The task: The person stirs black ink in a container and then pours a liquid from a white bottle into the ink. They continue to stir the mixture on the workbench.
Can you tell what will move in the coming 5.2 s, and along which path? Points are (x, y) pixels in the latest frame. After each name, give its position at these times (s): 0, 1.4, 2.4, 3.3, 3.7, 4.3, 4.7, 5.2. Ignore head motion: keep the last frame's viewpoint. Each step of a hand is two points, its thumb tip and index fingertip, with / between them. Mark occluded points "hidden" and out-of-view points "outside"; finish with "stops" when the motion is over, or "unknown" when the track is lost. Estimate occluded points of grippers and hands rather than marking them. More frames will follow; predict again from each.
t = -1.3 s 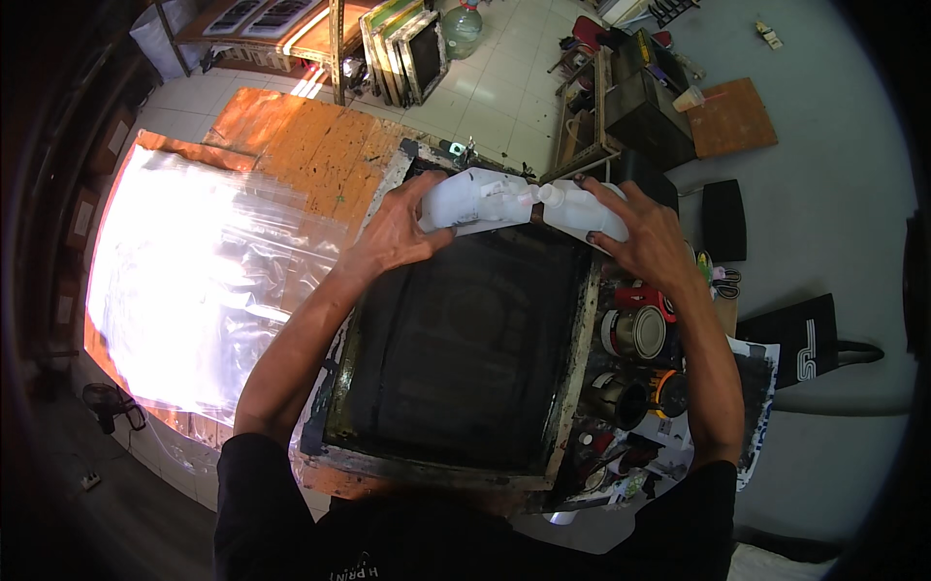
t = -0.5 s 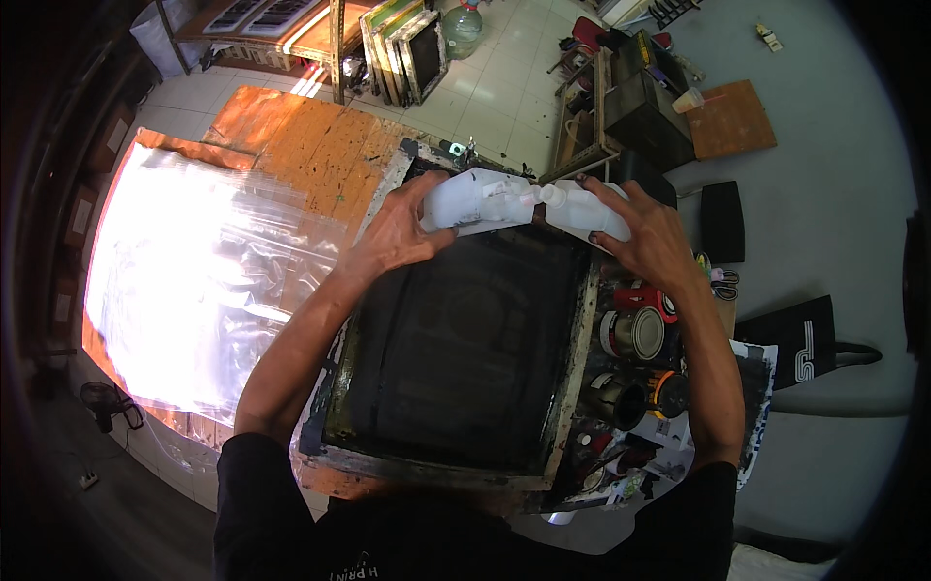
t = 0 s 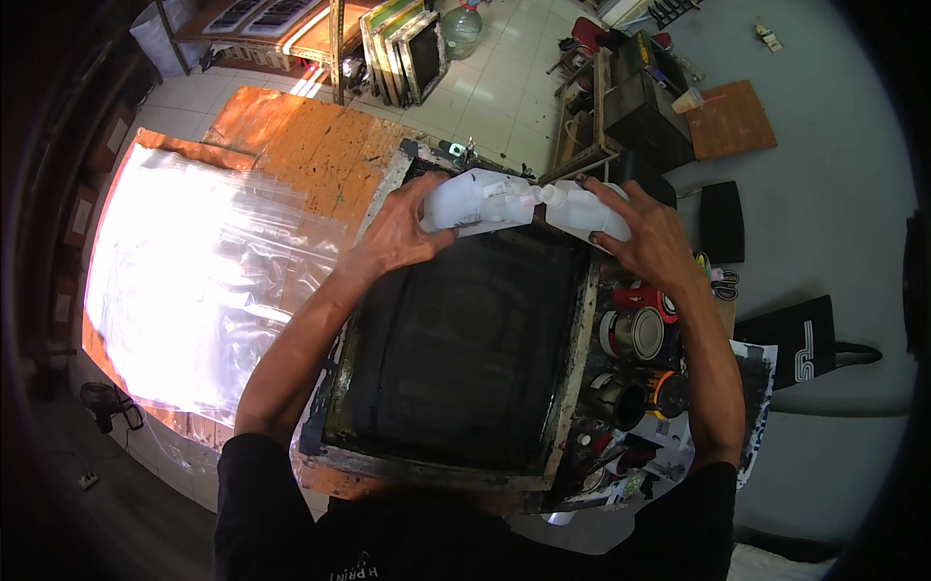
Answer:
white plastic jug with black ink smudges: (479, 202) (479, 201) (479, 201) (479, 201) (480, 200) (478, 182) (476, 171) (476, 174)
clean white plastic jug: hidden (586, 209) (587, 210) (587, 209) (589, 209) (581, 213) (569, 218) (563, 250)
left hand: (451, 233)/(448, 178) (450, 231)/(448, 177) (451, 230)/(448, 176) (452, 231)/(449, 176) (452, 232)/(448, 177) (460, 211)/(451, 167) (464, 198)/(450, 155) (469, 201)/(457, 150)

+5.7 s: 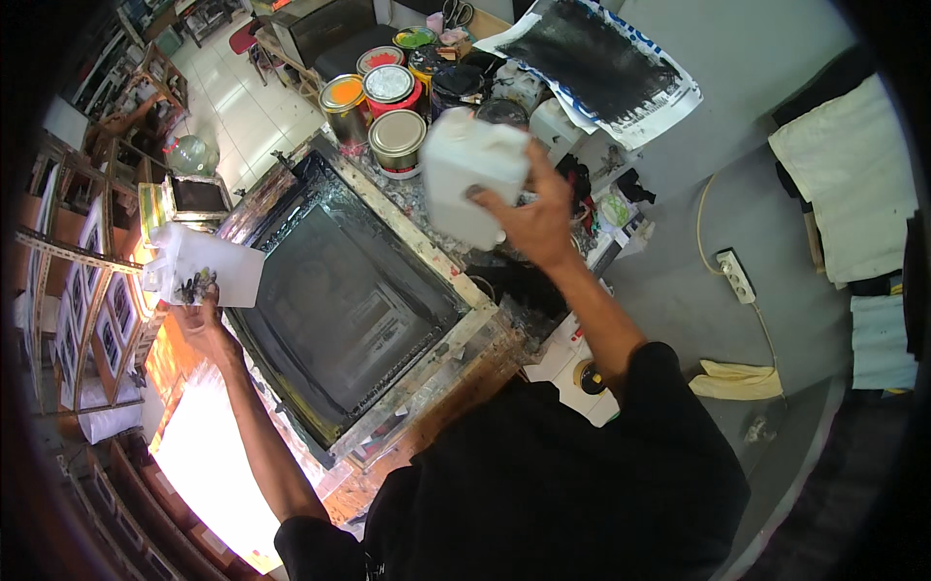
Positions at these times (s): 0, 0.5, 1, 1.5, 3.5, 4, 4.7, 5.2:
white plastic jug with black ink smudges: (207, 267) (294, 249) (374, 235) (405, 228) (490, 222) stops
clean white plastic jug: (474, 177) (538, 166) (547, 156) stops
small translucent jug cap: hidden hidden hidden hidden hidden (493, 190) (495, 199) (444, 203)
left hand: (211, 286)/(188, 276) (299, 278)/(265, 258) (371, 264)/(339, 241) (404, 257)/(373, 234) (499, 256)/(449, 227) (489, 199)/(487, 194) (493, 201)/(496, 197) (415, 173)/(451, 164)
right hand: (473, 193)/(506, 129) (525, 173)/(568, 147) (528, 218)/(554, 190) (579, 253)/(582, 245) (592, 246)/(591, 236) (502, 186)/(502, 182) (500, 193)/(501, 192) (520, 188)/(523, 171)

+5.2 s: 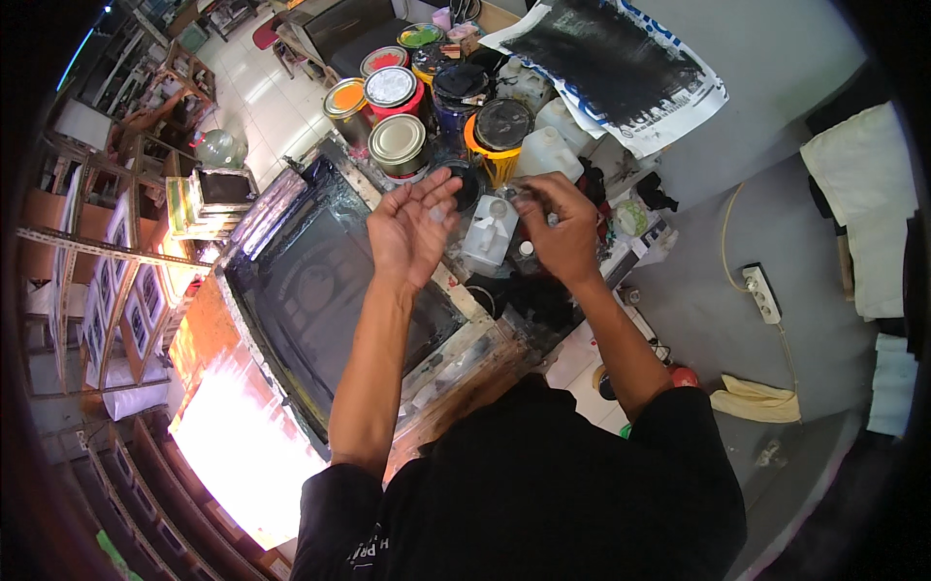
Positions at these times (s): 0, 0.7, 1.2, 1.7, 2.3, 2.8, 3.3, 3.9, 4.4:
small translucent jug cap: (438, 215) (533, 163) (555, 129) (551, 136) (548, 135) (559, 138) hidden hidden hidden
left hand: (407, 186)/(447, 174) (537, 163)/(542, 151) (550, 135)/(552, 122) (544, 141)/(548, 132) (540, 130)/(545, 136) (554, 130)/(556, 134) (403, 212)/(384, 198) (467, 219)/(428, 204) (435, 268)/(410, 242)
right hand: (516, 201)/(519, 183) (553, 171)/(556, 161) (563, 136)/(556, 126) (558, 141)/(556, 131) (552, 136)/(556, 130) (563, 130)/(569, 128) (461, 191)/(441, 119) (459, 202)/(434, 133) (530, 152)/(557, 117)

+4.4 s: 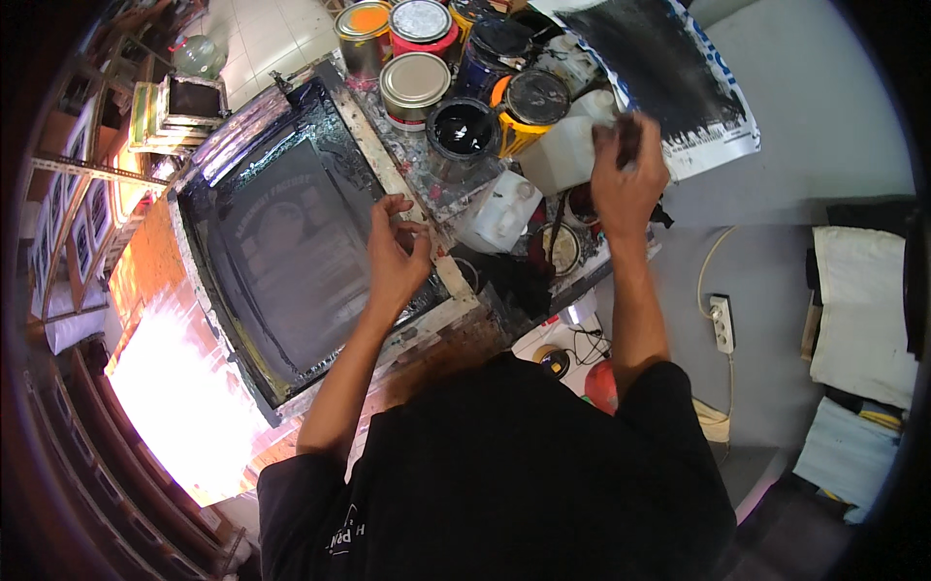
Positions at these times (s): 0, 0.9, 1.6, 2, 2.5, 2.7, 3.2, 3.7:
black rag: (512, 282) (506, 274) (513, 283) (521, 284) (507, 270) (504, 268) (488, 307) hidden
left hand: (422, 231)/(399, 197) (433, 250)/(467, 237) (503, 248)/(489, 239) (518, 282)/(492, 248) (521, 305)/(524, 292) (525, 297)/(526, 287) (439, 333)/(407, 287) (285, 525)/(276, 515)
right hand: (570, 137)/(608, 111) (516, 286)/(515, 270) (517, 285)/(513, 263) (546, 137)/(547, 115) (496, 122)/(503, 101) (495, 124)/(491, 103) (472, 22)/outside (412, 417)/(379, 378)

